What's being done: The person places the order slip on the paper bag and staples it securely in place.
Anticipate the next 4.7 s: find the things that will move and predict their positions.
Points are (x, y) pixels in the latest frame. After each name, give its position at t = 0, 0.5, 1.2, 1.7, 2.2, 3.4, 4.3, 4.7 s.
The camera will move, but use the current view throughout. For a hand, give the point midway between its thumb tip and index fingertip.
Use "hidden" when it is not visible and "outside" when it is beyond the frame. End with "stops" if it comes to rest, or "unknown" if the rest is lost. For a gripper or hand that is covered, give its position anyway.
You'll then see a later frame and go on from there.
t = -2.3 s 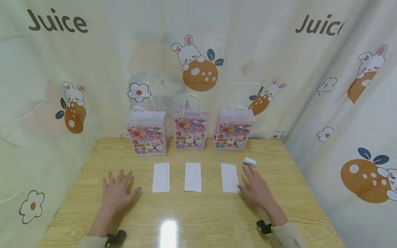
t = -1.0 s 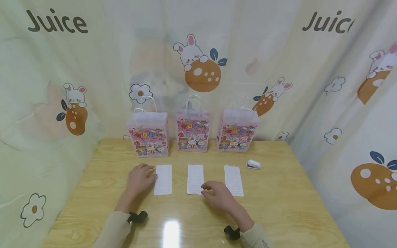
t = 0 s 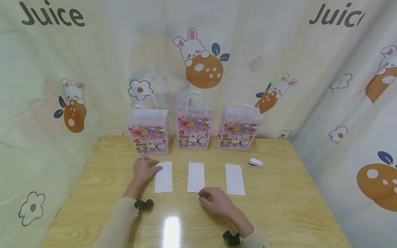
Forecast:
pink cartoon paper bag: (150, 133) (150, 133) (150, 133) (150, 133) (150, 135) (154, 146) (156, 152) (158, 153)
white order slip: (164, 177) (161, 178) (155, 173) (148, 145) (146, 137) (150, 146) (154, 149) (156, 151)
left hand: (168, 164) (165, 165) (160, 154) (149, 136) (146, 126) (152, 132) (154, 134) (155, 137)
right hand: (205, 195) (201, 193) (190, 161) (176, 127) (168, 124) (167, 128) (168, 133) (169, 134)

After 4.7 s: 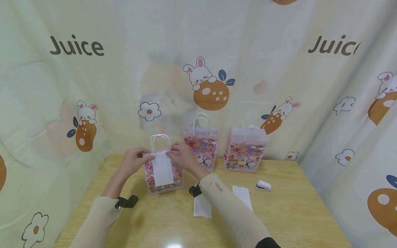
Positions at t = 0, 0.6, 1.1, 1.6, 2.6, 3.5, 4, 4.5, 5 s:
small white stapler: (264, 185) (264, 185) (264, 185) (264, 185) (262, 185) (242, 169) (206, 160) (176, 154) (164, 157)
right hand: (175, 152) (176, 154) (178, 155) (192, 150) (267, 176) (244, 167) (209, 160) (180, 155) (170, 157)

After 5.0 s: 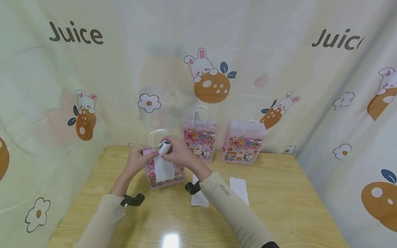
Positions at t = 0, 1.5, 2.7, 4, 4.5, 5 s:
small white stapler: (164, 148) (164, 151) (163, 152) (161, 153) (164, 160) (167, 152)
right hand: (169, 149) (170, 150) (170, 156) (173, 152) (172, 152) (182, 148)

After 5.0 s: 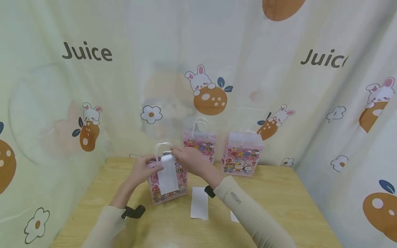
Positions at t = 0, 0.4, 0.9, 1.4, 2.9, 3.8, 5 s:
pink cartoon paper bag: (167, 181) (168, 180) (166, 171) (160, 164) (158, 160) stops
white order slip: (167, 177) (168, 177) (165, 168) (159, 160) stops
small white stapler: (167, 157) (179, 156) (215, 163) (250, 174) (271, 192) stops
left hand: (171, 163) (171, 162) (170, 154) (163, 147) (163, 179) (190, 194) (204, 186)
right hand: (181, 156) (188, 157) (223, 162) (255, 174) (277, 191) (277, 192) (237, 189)

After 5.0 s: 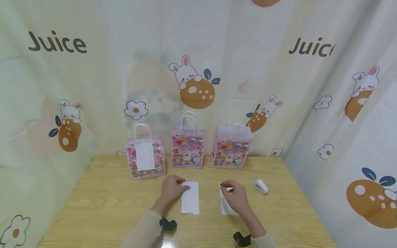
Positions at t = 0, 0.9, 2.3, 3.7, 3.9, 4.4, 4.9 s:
pink cartoon paper bag: (188, 148) (188, 148) (191, 163) (188, 182) stops
white order slip: (190, 198) (185, 201) (182, 176) (185, 176) stops
left hand: (194, 182) (188, 183) (186, 164) (187, 161) (187, 161) (188, 160) (187, 163)
right hand: (227, 183) (211, 147) (214, 156) (211, 168) (206, 161) (201, 162) (201, 162)

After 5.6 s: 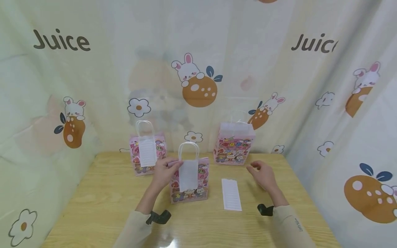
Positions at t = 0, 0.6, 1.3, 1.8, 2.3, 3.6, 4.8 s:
small white stapler: (262, 182) (261, 183) (254, 174) (237, 167) (218, 165) (191, 163) (190, 163)
left hand: (189, 161) (190, 162) (190, 162) (190, 162) (190, 163) (191, 162) (197, 163)
right hand: (253, 164) (266, 175) (256, 173) (237, 166) (217, 164) (195, 162) (195, 163)

